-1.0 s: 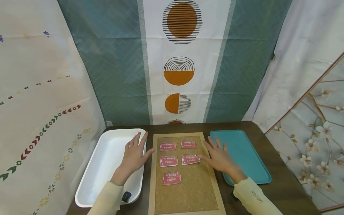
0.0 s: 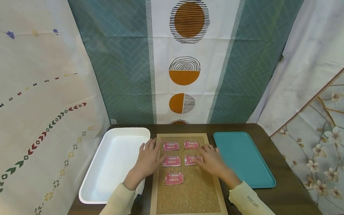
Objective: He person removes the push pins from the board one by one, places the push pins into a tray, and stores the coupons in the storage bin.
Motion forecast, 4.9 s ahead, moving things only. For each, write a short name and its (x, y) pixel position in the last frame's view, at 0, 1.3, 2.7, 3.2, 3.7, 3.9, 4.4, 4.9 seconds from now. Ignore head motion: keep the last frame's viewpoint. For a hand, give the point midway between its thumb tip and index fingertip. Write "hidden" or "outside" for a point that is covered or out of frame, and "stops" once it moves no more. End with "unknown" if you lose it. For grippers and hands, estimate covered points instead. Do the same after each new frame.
left hand: (163, 148) (172, 168) (170, 176) stops
right hand: (193, 155) (183, 163) (179, 174) stops

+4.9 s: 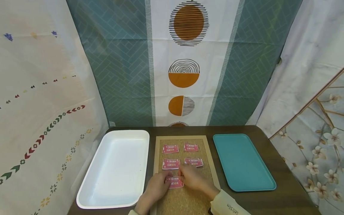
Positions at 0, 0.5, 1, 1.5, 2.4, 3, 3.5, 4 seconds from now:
pink coupon: (174, 182) (174, 182) (174, 182) (174, 182) (174, 178) (165, 170) (153, 164) (143, 162)
small metal push pin: hidden hidden hidden hidden (187, 169) (194, 164) (199, 161) (206, 158)
left hand: (171, 180) (171, 180) (171, 180) (170, 180) (168, 175) (158, 166) (147, 161) (137, 160)
right hand: (178, 178) (178, 178) (178, 178) (178, 178) (185, 169) (192, 166) (197, 162) (204, 159)

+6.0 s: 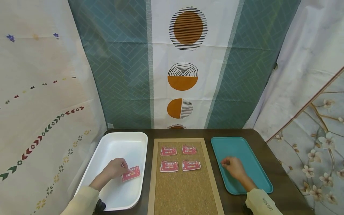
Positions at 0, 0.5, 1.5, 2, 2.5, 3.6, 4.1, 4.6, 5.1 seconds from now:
left hand: (126, 171) (126, 166) (149, 150) (158, 155) (162, 160) (165, 164) stops
right hand: (221, 166) (220, 164) (197, 156) (185, 157) (177, 161) (174, 162) stops

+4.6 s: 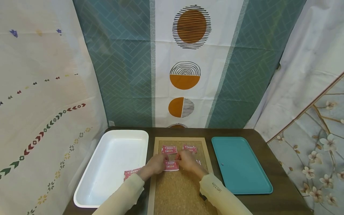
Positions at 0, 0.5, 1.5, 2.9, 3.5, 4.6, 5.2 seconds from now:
pink coupon: (170, 165) (170, 165) (170, 165) (170, 163) (170, 159) (159, 154) (151, 153)
small metal push pin: hidden hidden (176, 161) (179, 159) (186, 158) (201, 158) (209, 159)
left hand: (165, 163) (165, 164) (165, 164) (165, 161) (165, 157) (154, 152) (144, 151)
right hand: (174, 161) (174, 161) (174, 162) (178, 160) (185, 159) (200, 157) (208, 159)

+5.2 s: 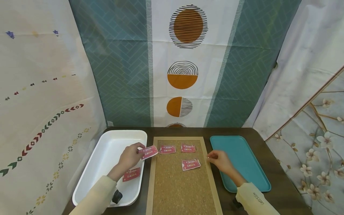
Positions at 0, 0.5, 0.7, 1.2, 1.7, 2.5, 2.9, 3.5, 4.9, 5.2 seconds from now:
pink coupon: (149, 152) (142, 153) (141, 154) (134, 161) (132, 168) (128, 168) stops
small metal push pin: (207, 158) (217, 158) (220, 159) (224, 163) (224, 165) hidden hidden hidden (224, 165) (224, 165)
left hand: (143, 151) (136, 152) (134, 153) (129, 161) (127, 168) (132, 153) (138, 149) (148, 144) (161, 148) (163, 146)
right hand: (207, 158) (216, 159) (218, 160) (223, 164) (222, 166) (214, 157) (205, 152) (196, 150) (182, 150) (180, 149)

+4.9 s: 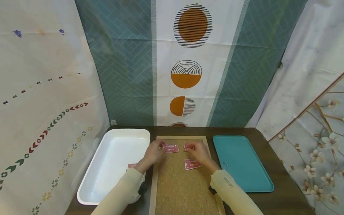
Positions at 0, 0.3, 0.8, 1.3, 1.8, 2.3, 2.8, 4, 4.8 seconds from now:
right hand: (185, 149) (183, 149) (182, 147) (179, 148) (177, 148) (175, 148) stops

